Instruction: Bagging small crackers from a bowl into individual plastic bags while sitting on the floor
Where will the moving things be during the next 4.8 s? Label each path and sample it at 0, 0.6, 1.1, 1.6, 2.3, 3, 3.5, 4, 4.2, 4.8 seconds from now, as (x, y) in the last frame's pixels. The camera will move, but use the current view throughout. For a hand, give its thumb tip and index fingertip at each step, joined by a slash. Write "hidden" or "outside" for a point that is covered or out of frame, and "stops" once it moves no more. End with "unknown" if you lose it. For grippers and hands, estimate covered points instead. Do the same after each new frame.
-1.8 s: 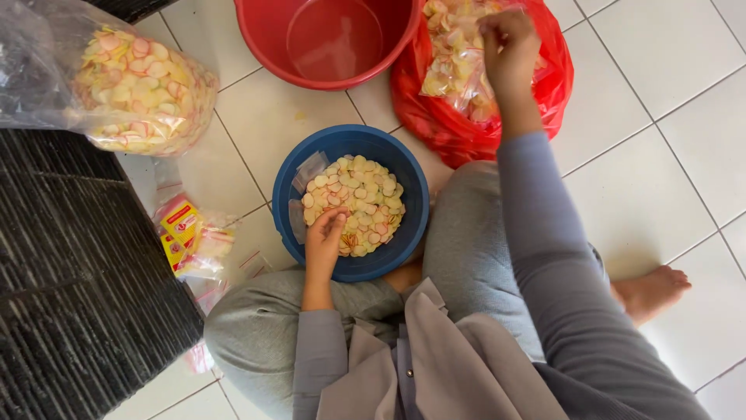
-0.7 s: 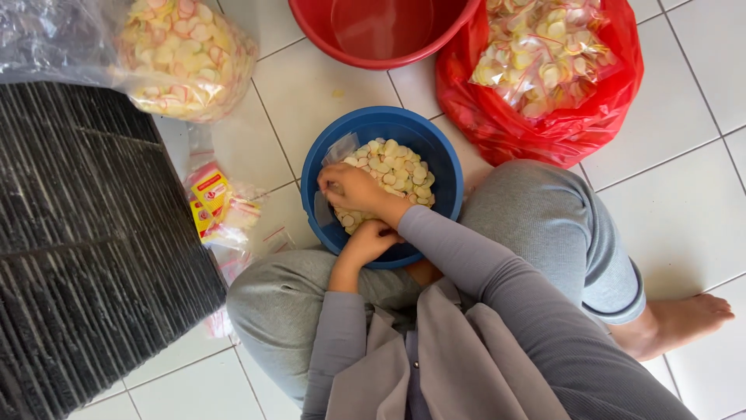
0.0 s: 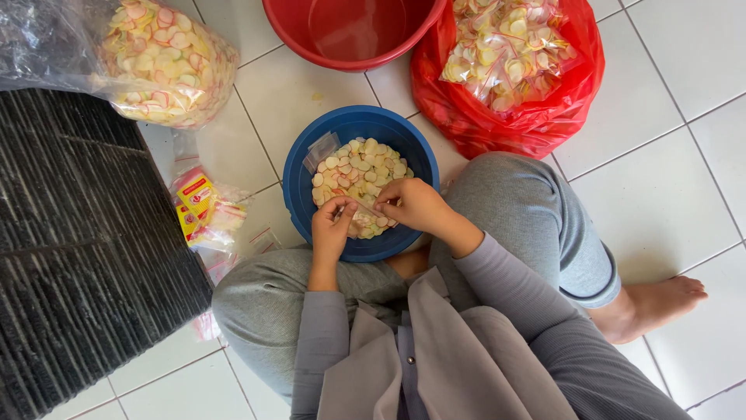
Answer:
small clear zip bag: (365, 212) (355, 205) (354, 199) (350, 215) (335, 211) (341, 211) (352, 211) (347, 212) (348, 212) (335, 209)
left hand: (357, 202)/(355, 203) (353, 208)/(350, 206) (354, 208)/(358, 215) (345, 216)/(351, 227) (355, 204)/(346, 204) (353, 209)/(346, 202) (362, 216)/(354, 202) (354, 210)/(351, 201) (359, 208)/(350, 201) (326, 199)/(317, 192)
right hand: (377, 207)/(374, 205) (356, 214)/(355, 198) (360, 213)/(365, 210) (359, 209)/(353, 214) (365, 167)/(361, 160) (362, 198)/(361, 193) (348, 204)/(356, 199) (347, 202)/(346, 203) (343, 213)/(338, 207) (360, 201)/(355, 195)

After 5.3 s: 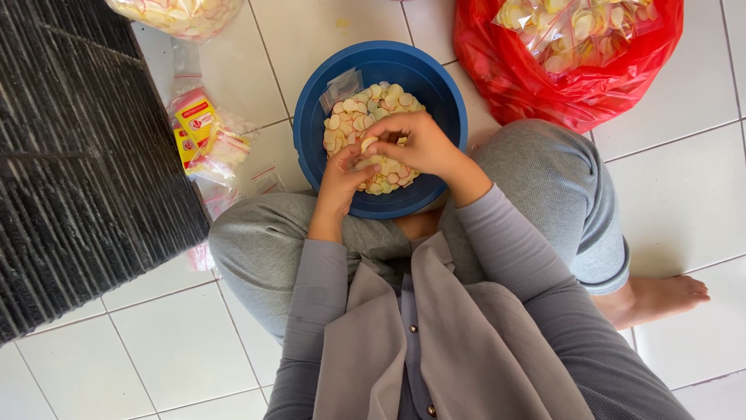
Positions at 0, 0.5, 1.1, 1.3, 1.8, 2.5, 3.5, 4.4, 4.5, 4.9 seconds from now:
small clear zip bag: (364, 163) (369, 170) (344, 155) (345, 157) (364, 168) (358, 166) (359, 162) (348, 159) stops
left hand: (382, 166)/(370, 150) (398, 177)/(391, 158) (358, 151)/(341, 146) (368, 157)/(352, 147) (390, 174)/(380, 159) (382, 164)/(369, 158) (374, 159)/(365, 148) (367, 158)/(357, 150) (370, 158)/(363, 149) (375, 157)/(361, 149)
right hand: (362, 150)/(357, 136) (359, 158)/(353, 156) (384, 156)/(384, 156) (380, 151)/(382, 146) (366, 168)/(365, 161) (376, 160)/(378, 163) (366, 149)/(363, 145) (374, 145)/(364, 139) (373, 145)/(364, 140) (361, 133)/(353, 125)

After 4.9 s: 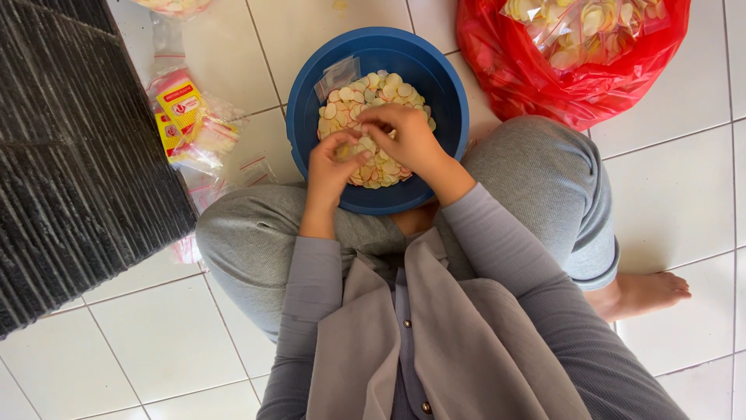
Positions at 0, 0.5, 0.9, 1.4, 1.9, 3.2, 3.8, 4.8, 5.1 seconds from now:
small clear zip bag: (349, 150) (333, 151) (353, 152) (342, 151) (348, 158) (352, 161) (364, 166) (371, 162) (372, 138)
left hand: (375, 151)/(360, 142) (355, 144)/(342, 139) (364, 153)/(359, 137) (332, 145)/(330, 140) (377, 164)/(364, 157) (382, 165)/(370, 157) (386, 175)/(383, 159) (390, 167)/(391, 150) (369, 142)/(378, 131)
right hand: (362, 126)/(355, 117) (371, 149)/(369, 142) (364, 158)/(360, 144) (360, 173)/(368, 166) (373, 135)/(367, 132) (379, 137)/(370, 130) (369, 163)/(364, 159) (385, 155)/(377, 157) (382, 139)/(379, 140)

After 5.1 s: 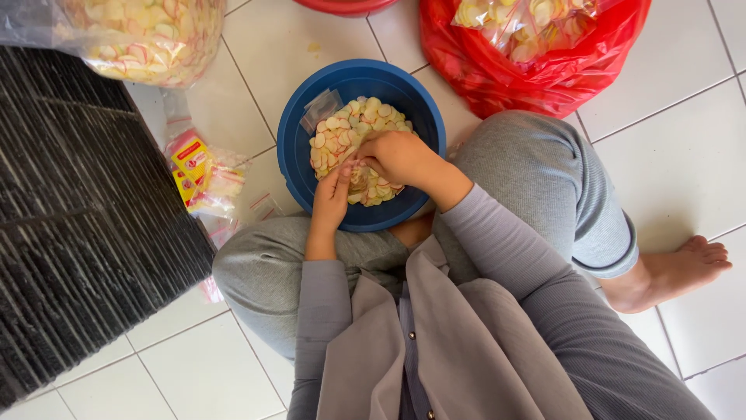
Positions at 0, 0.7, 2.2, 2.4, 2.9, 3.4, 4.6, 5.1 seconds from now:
small clear zip bag: (351, 162) outside hidden hidden hidden hidden hidden hidden
small clear zip bag: (322, 110) (322, 110) (343, 181) (352, 185) (362, 191) (368, 191) (319, 178) (332, 179)
left hand: (346, 166)/(356, 154) (342, 164)/(343, 144) (358, 180)/(327, 170) (361, 182)/(348, 191) (359, 198)/(357, 199) (366, 190)/(365, 192) (329, 164)/(315, 165) (345, 170)/(331, 169)
right hand: (359, 161)/(359, 162) outside (358, 186)/(357, 183) (360, 185)/(361, 184) (368, 183)/(368, 183) (368, 184)/(368, 180) (368, 166)/(370, 168) (382, 173)/(382, 172)

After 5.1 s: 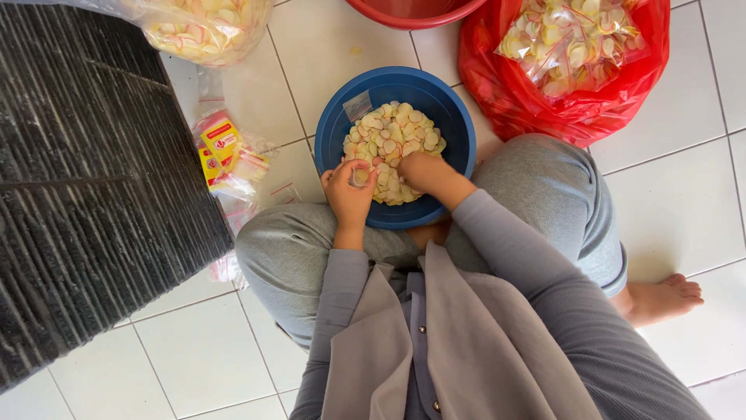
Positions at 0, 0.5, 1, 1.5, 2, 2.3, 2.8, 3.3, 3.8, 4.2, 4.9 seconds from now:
small clear zip bag: (360, 177) (375, 178) (370, 175) (368, 179) (375, 179) (379, 177) (365, 177) (376, 178) (379, 180) (366, 184) (351, 183)
left hand: (378, 171)/(366, 168) (385, 175)/(379, 163) (393, 175)/(374, 158) (393, 176)/(379, 170) (388, 177)/(379, 165) (395, 178)/(385, 165) (388, 171)/(376, 163) (390, 178)/(381, 166) (392, 182)/(383, 169) (363, 171)/(358, 161) (349, 171)/(347, 159)
right hand: (405, 178)/(405, 177) (384, 177)/(384, 167) (403, 146)/(398, 143) (416, 178)/(418, 181) (384, 177)/(383, 173) (389, 162)/(388, 162) (419, 179)/(419, 180) (391, 178)/(383, 161) (383, 178)/(378, 160) (416, 146)/(416, 134) (402, 174)/(404, 178)

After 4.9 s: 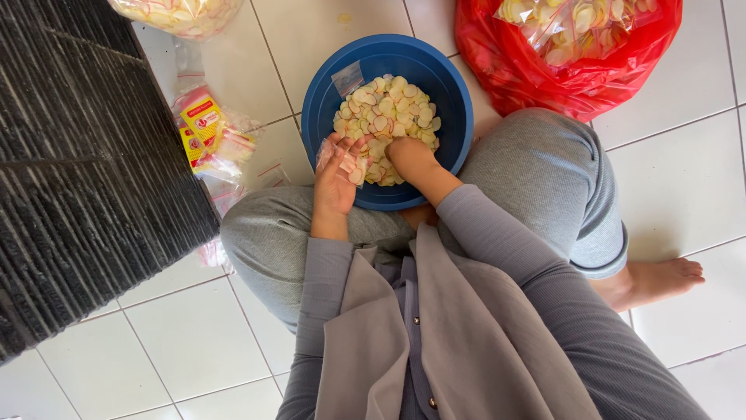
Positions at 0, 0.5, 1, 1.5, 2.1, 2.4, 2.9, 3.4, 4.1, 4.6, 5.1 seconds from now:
small clear zip bag: (344, 162) (353, 163) (364, 160) (356, 160) (371, 160) (375, 165) (348, 163) (357, 159) (370, 164) (370, 165) (376, 161)
left hand: (341, 150)/(339, 136) (363, 155)/(351, 145) (394, 167)/(382, 147) (351, 159)/(345, 141) (398, 170)/(384, 152) (404, 170)/(394, 154) (334, 161)/(332, 149) (385, 160)/(371, 149) (393, 160)/(380, 136) (392, 171)/(389, 145) (398, 163)/(391, 148)
right hand: (398, 152)/(400, 157) (399, 165)/(397, 158) (383, 144)/(369, 136) (407, 171)/(402, 162) (395, 140)/(385, 131) (377, 159)/(370, 159) (390, 138)/(391, 138) (395, 129)/(393, 122) (376, 154)/(363, 155) (383, 160)/(377, 160) (379, 149)/(377, 151)

